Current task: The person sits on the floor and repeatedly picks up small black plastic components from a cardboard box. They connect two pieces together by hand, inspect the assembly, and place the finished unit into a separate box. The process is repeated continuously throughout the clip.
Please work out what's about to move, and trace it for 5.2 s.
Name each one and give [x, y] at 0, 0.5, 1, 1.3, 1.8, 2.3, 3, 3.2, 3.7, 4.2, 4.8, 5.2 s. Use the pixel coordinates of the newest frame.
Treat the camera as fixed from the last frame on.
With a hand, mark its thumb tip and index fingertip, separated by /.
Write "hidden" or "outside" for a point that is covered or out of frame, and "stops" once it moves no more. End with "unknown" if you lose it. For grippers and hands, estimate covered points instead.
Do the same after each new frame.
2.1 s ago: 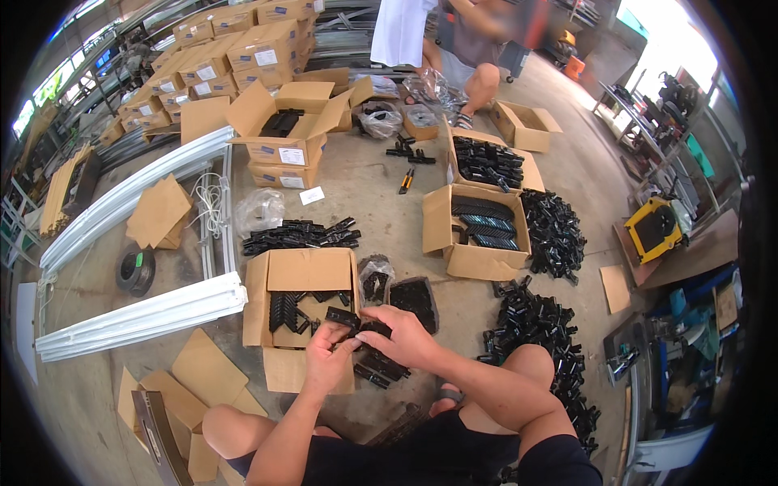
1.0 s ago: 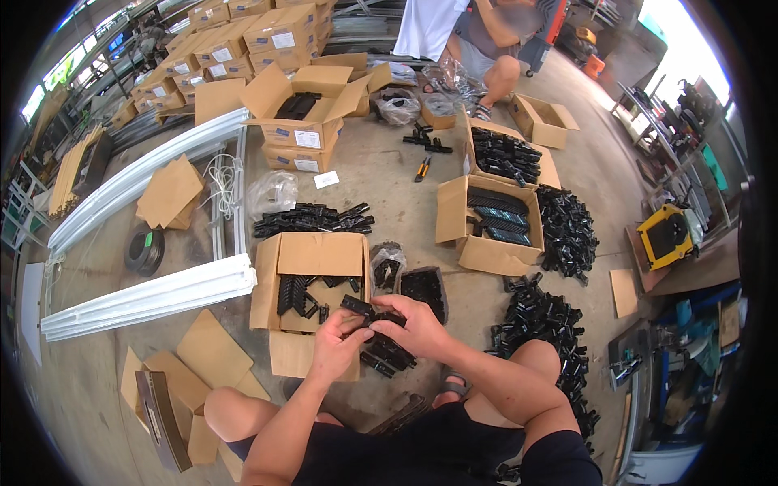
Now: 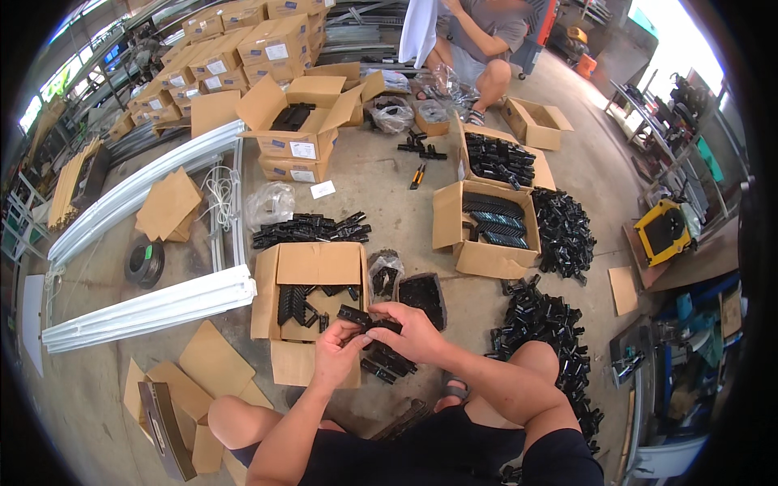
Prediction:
black pipe joint assembly: [366, 321] [361, 319] [362, 323] [363, 352] [374, 329] [364, 325] [341, 320] [333, 325] [333, 333] [330, 327] [337, 336] [355, 336]
black joint half shell: hidden hidden hidden hidden hidden hidden hidden hidden hidden [393, 330] [398, 310] [375, 339]
left hand: [367, 337]/[364, 326] [362, 334]/[356, 322] [356, 333]/[350, 321] [347, 336]/[361, 319] [361, 335]/[371, 324] [375, 341]/[374, 328] [326, 330]/[333, 316] [321, 332]/[329, 317] [317, 327]/[331, 319] [309, 316]/[325, 308] [322, 324]/[335, 316] [347, 335]/[355, 323]
right hand: [373, 333]/[373, 307] [374, 331]/[371, 307] [386, 315]/[378, 303] [380, 352]/[361, 321] [382, 337]/[380, 319] [379, 335]/[378, 308] [382, 335]/[390, 334] [394, 349]/[400, 341] [392, 356]/[398, 344] [398, 341]/[394, 327] [397, 313]/[393, 291] [380, 354]/[372, 324]

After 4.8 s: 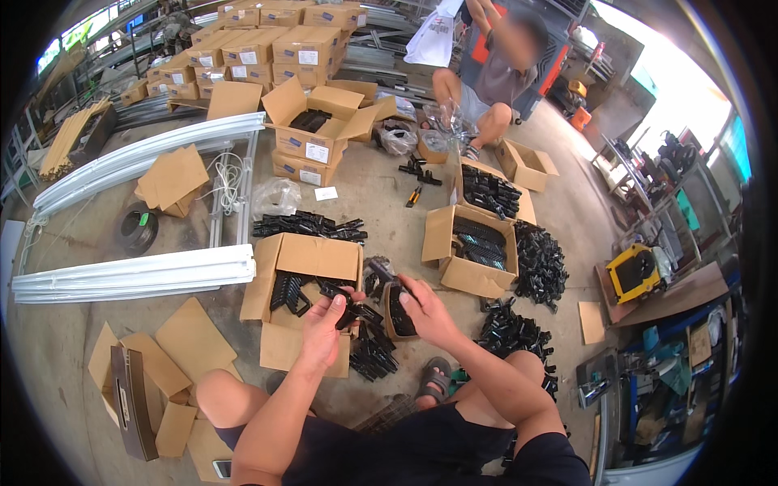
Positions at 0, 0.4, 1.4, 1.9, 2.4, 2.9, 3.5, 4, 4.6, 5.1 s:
black pipe joint assembly: [351, 309] [367, 311] [371, 309] [400, 381] [396, 336] [393, 325] [394, 328] [374, 324] [373, 323] [370, 317]
black joint half shell: [405, 295] [385, 316] hidden hidden hidden hidden hidden hidden hidden hidden
left hand: [340, 295]/[351, 291] [361, 309]/[367, 301] [370, 313]/[375, 299] [387, 382]/[415, 379] [394, 345]/[401, 323] [388, 339]/[388, 320] [395, 342]/[394, 322] [370, 314]/[378, 311] [369, 324]/[375, 323] [372, 318]/[377, 313]
right hand: [405, 297]/[402, 279] [387, 331]/[384, 302] [391, 336]/[385, 303] [419, 368]/[392, 352] [406, 351]/[403, 324] [394, 331]/[396, 312] [396, 332]/[397, 316] [416, 273]/[414, 276] [398, 326]/[397, 323] [401, 321]/[403, 318]

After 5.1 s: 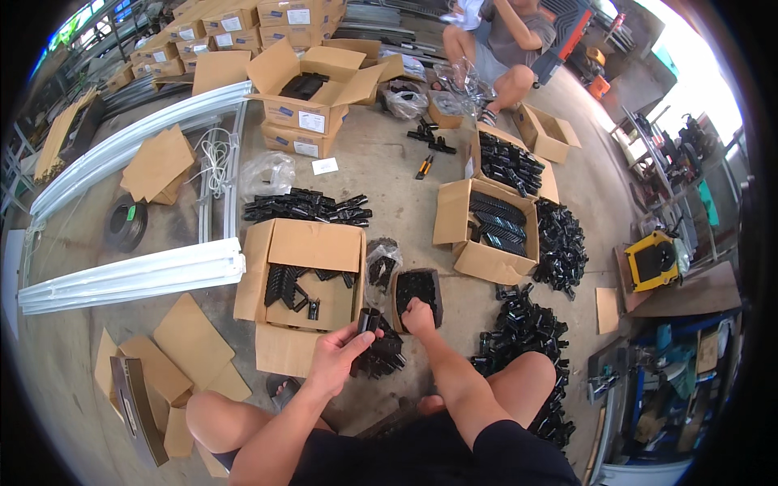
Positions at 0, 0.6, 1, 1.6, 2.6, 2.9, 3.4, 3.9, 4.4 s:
black pipe joint assembly: [370, 334] [380, 332] [368, 342] [369, 338] [370, 335] [374, 334] [376, 327] [342, 321] [317, 319]
left hand: [372, 337]/[378, 328] [374, 349]/[363, 331] [371, 349]/[361, 338] [365, 349]/[360, 336] [374, 349]/[364, 325] [370, 346]/[361, 328] [373, 340]/[364, 331] [327, 312]/[324, 309] [298, 310]/[297, 313]
right hand: [408, 312]/[410, 309] [405, 322]/[403, 311] [378, 345]/[373, 339] [377, 347]/[369, 340] [385, 336]/[378, 315] [391, 331]/[385, 309] [386, 329]/[381, 305] [367, 273]/[365, 270] [376, 280]/[379, 277]

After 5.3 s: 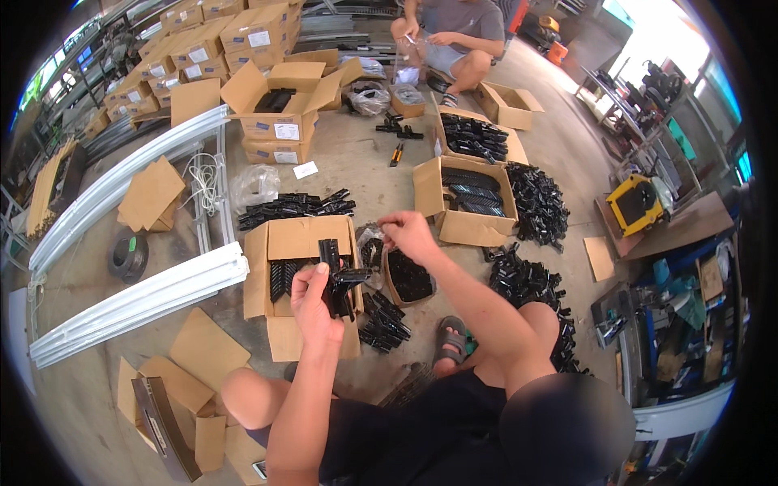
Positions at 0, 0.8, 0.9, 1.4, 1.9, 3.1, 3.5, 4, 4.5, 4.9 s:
black pipe joint assembly: [338, 277] [367, 283] [369, 280] [368, 269] stops
small black bolt: [379, 226] [382, 256] [379, 258] [373, 260] [374, 262] hidden hidden hidden hidden hidden
left hand: [321, 266]/[318, 272] [353, 271]/[349, 274] [356, 269]/[352, 272] [362, 265]/[355, 265] [364, 266]/[357, 266] stops
right hand: [386, 228]/[381, 226] [388, 261]/[383, 254] [385, 262]/[380, 256] [377, 260]/[374, 259] [376, 264]/[375, 267] [377, 265]/[379, 266] [373, 268]/[372, 269] stops

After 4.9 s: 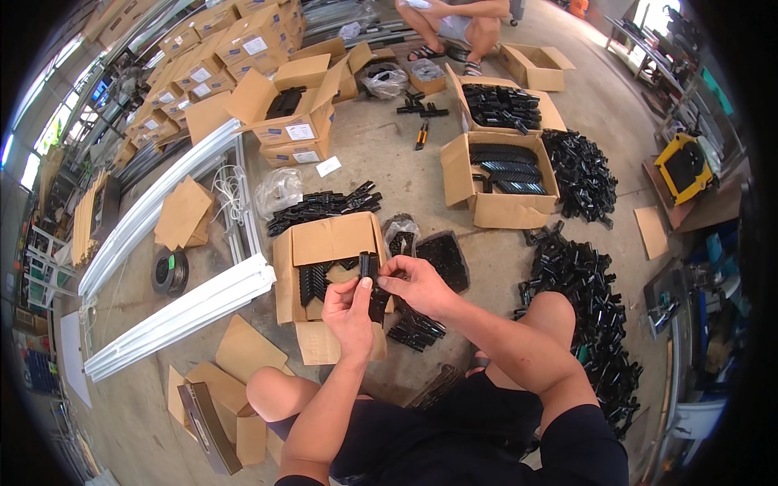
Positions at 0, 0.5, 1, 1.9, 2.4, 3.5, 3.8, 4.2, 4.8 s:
black pipe joint assembly: [372, 283] [374, 284] [373, 284] [360, 289] [373, 274] [379, 279] [379, 279] [377, 281] [390, 284]
left hand: [365, 282]/[360, 282] [367, 282]/[360, 284] [366, 282]/[360, 284] [345, 277]/[347, 281] [345, 274]/[359, 269] [379, 288]/[373, 269] [379, 290]/[376, 273] [380, 291]/[376, 277] [391, 302]/[386, 285]
right hand: [381, 281]/[383, 279] [382, 278]/[385, 278] [383, 279]/[387, 279] [380, 309]/[362, 282] [390, 265]/[382, 262] [398, 295]/[386, 271] stops

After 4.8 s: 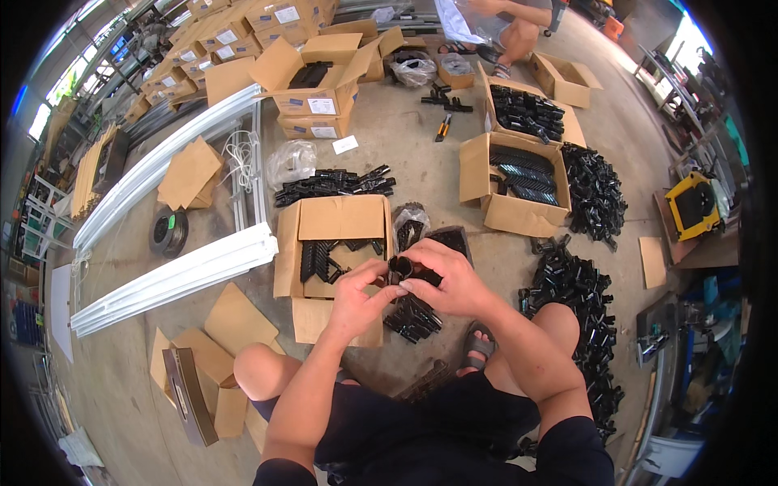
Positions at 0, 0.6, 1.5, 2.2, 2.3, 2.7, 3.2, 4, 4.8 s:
black pipe joint assembly: [402, 271] [406, 269] [409, 268] [404, 271] [398, 268] [393, 267] [389, 265] [355, 254] [357, 269]
left hand: [400, 290]/[397, 271] [404, 288]/[399, 261] [408, 289]/[402, 262] [398, 277]/[393, 259] [390, 271]/[387, 255] [386, 267]/[377, 246] [387, 269]/[364, 248] [356, 268]/[332, 244] [369, 275]/[329, 234]
right hand: [408, 286]/[402, 260] [407, 283]/[405, 258] [411, 276]/[408, 254] [416, 255]/[405, 248] [420, 245]/[404, 245] [420, 243]/[407, 242] [428, 229]/[421, 228] [441, 274]/[441, 272] [423, 217]/[418, 211]

